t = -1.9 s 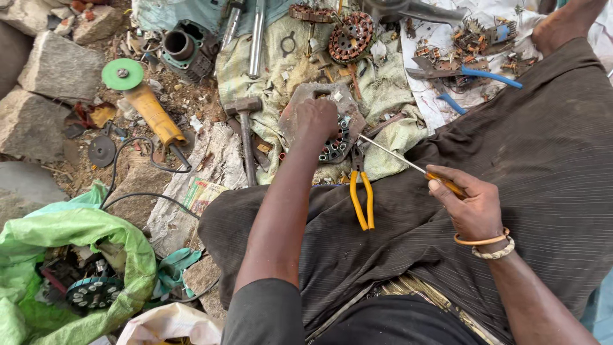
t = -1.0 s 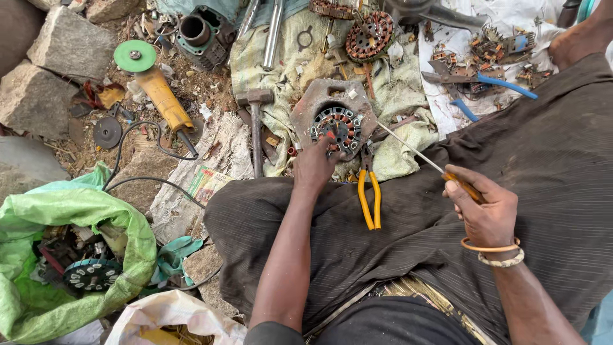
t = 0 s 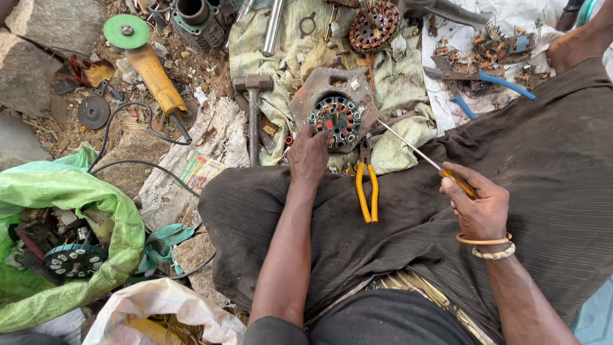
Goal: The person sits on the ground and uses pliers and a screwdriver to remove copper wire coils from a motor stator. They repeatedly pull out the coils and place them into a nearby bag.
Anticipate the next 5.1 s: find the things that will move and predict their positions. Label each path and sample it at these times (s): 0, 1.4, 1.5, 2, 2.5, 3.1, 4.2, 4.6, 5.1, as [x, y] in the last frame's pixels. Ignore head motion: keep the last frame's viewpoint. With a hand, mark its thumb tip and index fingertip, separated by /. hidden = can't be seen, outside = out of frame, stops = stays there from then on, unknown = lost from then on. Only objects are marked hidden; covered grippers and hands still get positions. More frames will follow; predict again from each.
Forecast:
round motor stator with copper coils: [334, 122] [320, 137] [335, 125] [348, 124] [350, 121] [350, 118] [345, 117] [346, 123] [349, 126]
orange-handled screwdriver: [429, 161] [421, 152] [421, 151] [406, 158] [406, 155] [398, 137] [388, 123] [406, 157] [404, 158]
left hand: [329, 140]/[328, 137] [272, 134]/[265, 125] [349, 113]/[310, 81] [352, 104]/[345, 103] [354, 93]/[350, 94] [357, 100]/[353, 98] [353, 99]/[349, 99] [352, 96]/[353, 106] [354, 95]/[351, 104]
right hand: [445, 181]/[447, 164] [428, 159]/[432, 146] [435, 165]/[440, 151] [421, 172]/[428, 158] [418, 173]/[425, 158] [407, 146]/[411, 136] [389, 118]/[394, 123] [421, 170]/[421, 159] [415, 177]/[414, 166]

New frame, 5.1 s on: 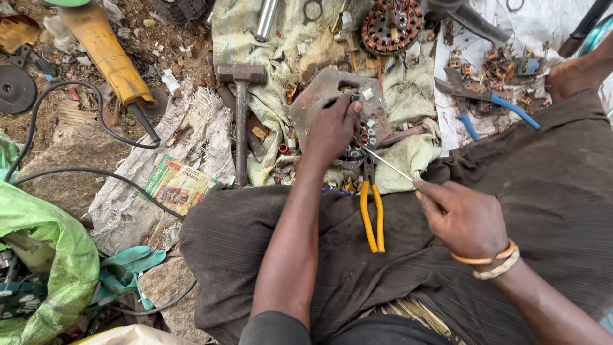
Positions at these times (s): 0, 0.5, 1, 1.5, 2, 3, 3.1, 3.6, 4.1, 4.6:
round motor stator with copper coils: [351, 137] [350, 133] [354, 125] [350, 130] [353, 126] [349, 137] [350, 137] [348, 135] [348, 134] [347, 128]
orange-handled screwdriver: [408, 178] [412, 138] [407, 142] [400, 174] [402, 176] [406, 179] [405, 175] [389, 144] [398, 161] [424, 164]
left hand: [359, 102]/[352, 110] [359, 100]/[353, 109] [350, 95]/[347, 103] [360, 110]/[348, 103] [349, 107]/[346, 109] [351, 107]/[346, 119] [352, 106]/[347, 114] [359, 113]/[352, 107] [357, 117]/[353, 119] [347, 119]/[348, 118]
right hand: [419, 201]/[417, 188] [424, 140]/[421, 139] [433, 158]/[412, 145] [420, 200]/[405, 172] [404, 130]/[407, 129] [427, 200]/[409, 177] [425, 197]/[410, 177] [414, 162]/[415, 159] [417, 180]/[395, 153] [434, 185]/[429, 166]

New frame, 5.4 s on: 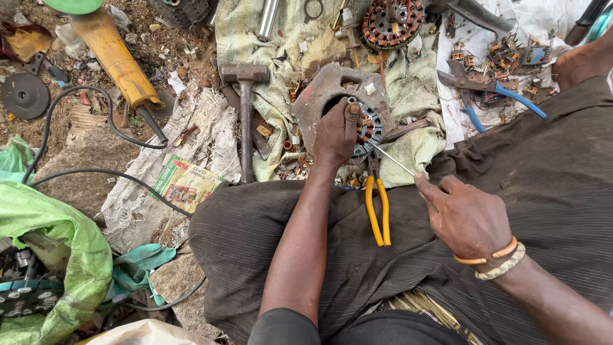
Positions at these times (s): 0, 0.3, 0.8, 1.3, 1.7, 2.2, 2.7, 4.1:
orange-handled screwdriver: [412, 173] [401, 174] [400, 130] [406, 133] [430, 147] [420, 169] [404, 170] [420, 163]
left hand: [355, 103]/[356, 115] [357, 98]/[355, 104] [358, 100]/[356, 107] [361, 114]/[357, 122] [357, 105]/[353, 118] [353, 109]/[351, 116] [358, 110]/[352, 110] [352, 109]/[355, 111]
right hand: [431, 200]/[418, 177] [423, 204]/[408, 176] [427, 134]/[426, 138] [415, 135]/[436, 145] [442, 167]/[435, 150] [433, 189]/[428, 174] [423, 196]/[413, 172] [433, 185]/[430, 166]

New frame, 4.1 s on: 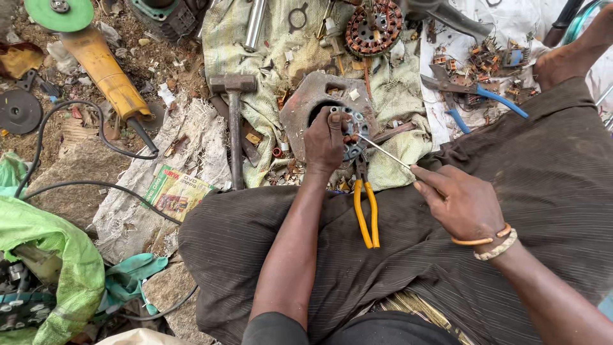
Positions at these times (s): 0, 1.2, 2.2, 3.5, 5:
round motor stator with copper coils: [344, 134] [339, 136] [338, 131] [336, 129] [333, 126]
orange-handled screwdriver: [405, 166] [401, 169] hidden [414, 142] [448, 152]
left hand: [338, 115]/[342, 117] [343, 114]/[340, 119] [346, 121]/[345, 119] [350, 125]/[337, 110] [319, 145]/[319, 124]
right hand: [419, 187]/[415, 168] [419, 192]/[403, 168] [401, 122]/[390, 122] [430, 156]/[429, 144] [361, 127]/[351, 107]

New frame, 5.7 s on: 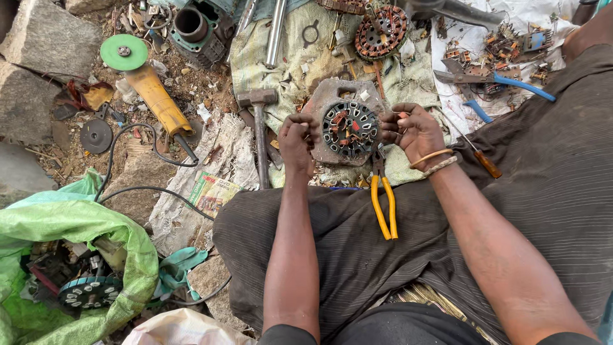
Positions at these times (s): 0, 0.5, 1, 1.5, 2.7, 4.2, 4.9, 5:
yellow-handled pliers: [383, 196] [383, 196] [383, 196] [381, 192] [412, 174] [386, 201] [388, 191] [385, 182]
small bunch of copper coil pieces: [402, 117] [310, 183] hidden hidden hidden hidden hidden hidden
left hand: [307, 123]/[311, 120] [293, 159]/[305, 170] outside [363, 123]/[363, 100] [362, 124]/[365, 112] [345, 110]/[346, 136] [339, 127]/[349, 122] [340, 128]/[349, 121]
right hand: [400, 120]/[395, 110] [367, 146]/[365, 135] [403, 121]/[410, 124] [371, 197]/[398, 176] [418, 168]/[410, 162] [402, 196]/[389, 189] [398, 180]/[391, 174] [394, 185]/[396, 168]

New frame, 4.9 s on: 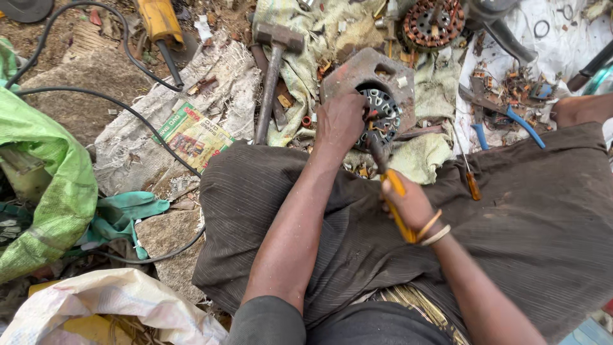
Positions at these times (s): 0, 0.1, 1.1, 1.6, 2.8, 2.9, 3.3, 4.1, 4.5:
round motor stator with copper coils: [375, 117] [375, 117] [365, 121] [362, 119] [369, 120] [369, 120] [368, 119] [368, 119] [373, 118]
yellow-handled pliers: [393, 190] [391, 179] [370, 185] [355, 192] [386, 193] [395, 190] [394, 212] [373, 206] [369, 201]
small copper coil piece: hidden hidden hidden hidden hidden hidden [372, 146] [346, 83] hidden
left hand: [355, 108]/[365, 105] [355, 109]/[366, 104] [350, 127]/[363, 113] [353, 109]/[357, 116] [386, 123]/[382, 111] [389, 125]/[384, 111] [383, 127]/[360, 139] [354, 94]/[343, 99] [397, 134]/[384, 128]
right hand: [392, 180]/[384, 173] [386, 184]/[390, 167] [382, 199]/[377, 177] [350, 182]/[345, 191] [385, 178]/[368, 173] [384, 179]/[364, 174] [389, 201]/[376, 198] [378, 191]/[360, 183] [369, 182]/[357, 174]

